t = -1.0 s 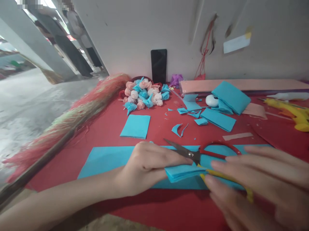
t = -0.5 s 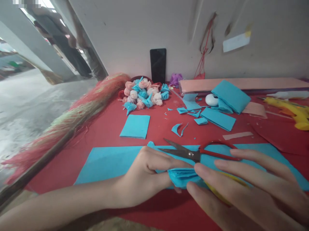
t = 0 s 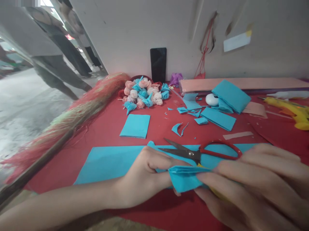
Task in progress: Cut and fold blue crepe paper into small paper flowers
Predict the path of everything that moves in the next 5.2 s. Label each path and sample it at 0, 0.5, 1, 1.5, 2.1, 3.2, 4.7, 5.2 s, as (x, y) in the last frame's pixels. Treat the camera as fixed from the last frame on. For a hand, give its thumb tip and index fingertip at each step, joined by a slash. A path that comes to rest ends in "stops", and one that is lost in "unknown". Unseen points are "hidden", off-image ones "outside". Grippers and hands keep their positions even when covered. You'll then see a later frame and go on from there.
small folded blue crepe paper piece: (186, 178) (187, 170) (188, 171) (191, 171) (191, 170) (192, 167) (195, 173) (190, 172)
left hand: (194, 177)/(197, 204) (199, 178)/(202, 196) (193, 180)/(200, 189) (197, 179)/(202, 192) (196, 176)/(203, 189) (205, 186)/(203, 191) unknown
right hand: (203, 181)/(199, 185) (198, 173)/(205, 180) (207, 176)/(198, 179) (201, 176)/(198, 178) (205, 177)/(199, 178) (210, 176)/(201, 170) (203, 185)/(203, 190) (201, 185)/(201, 184)

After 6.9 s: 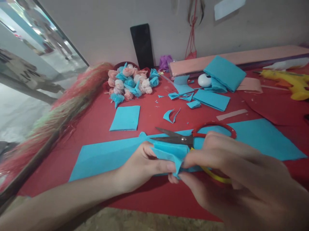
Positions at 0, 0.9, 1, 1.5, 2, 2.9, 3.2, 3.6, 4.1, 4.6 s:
left hand: (180, 167)/(176, 174) (181, 170)/(176, 175) (180, 168)/(176, 174) (178, 165)/(177, 170) (177, 166)/(178, 170) (177, 159)/(177, 167) (181, 163)/(179, 173) (180, 165)/(178, 174) (179, 163)/(176, 174) (177, 162)/(176, 172)

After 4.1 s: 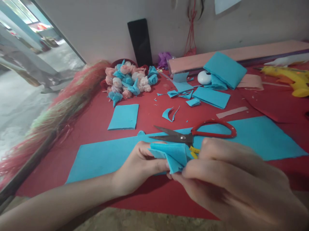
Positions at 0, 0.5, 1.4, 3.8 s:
small folded blue crepe paper piece: (172, 155) (170, 154) (164, 149) (165, 142)
left hand: (177, 163)/(173, 174) (175, 162)/(174, 172) (173, 155)/(177, 160) (173, 154)/(176, 156)
right hand: (191, 164)/(189, 177) (189, 165)/(185, 173) (184, 151)/(187, 161) unknown

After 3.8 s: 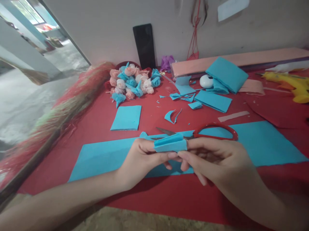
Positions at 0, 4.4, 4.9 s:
small folded blue crepe paper piece: (170, 144) (144, 129) (148, 134)
scissors with red and yellow handles: (191, 135) (209, 167) (207, 167)
left hand: (178, 156)/(182, 158) (144, 147)/(147, 147) (147, 153)/(151, 154)

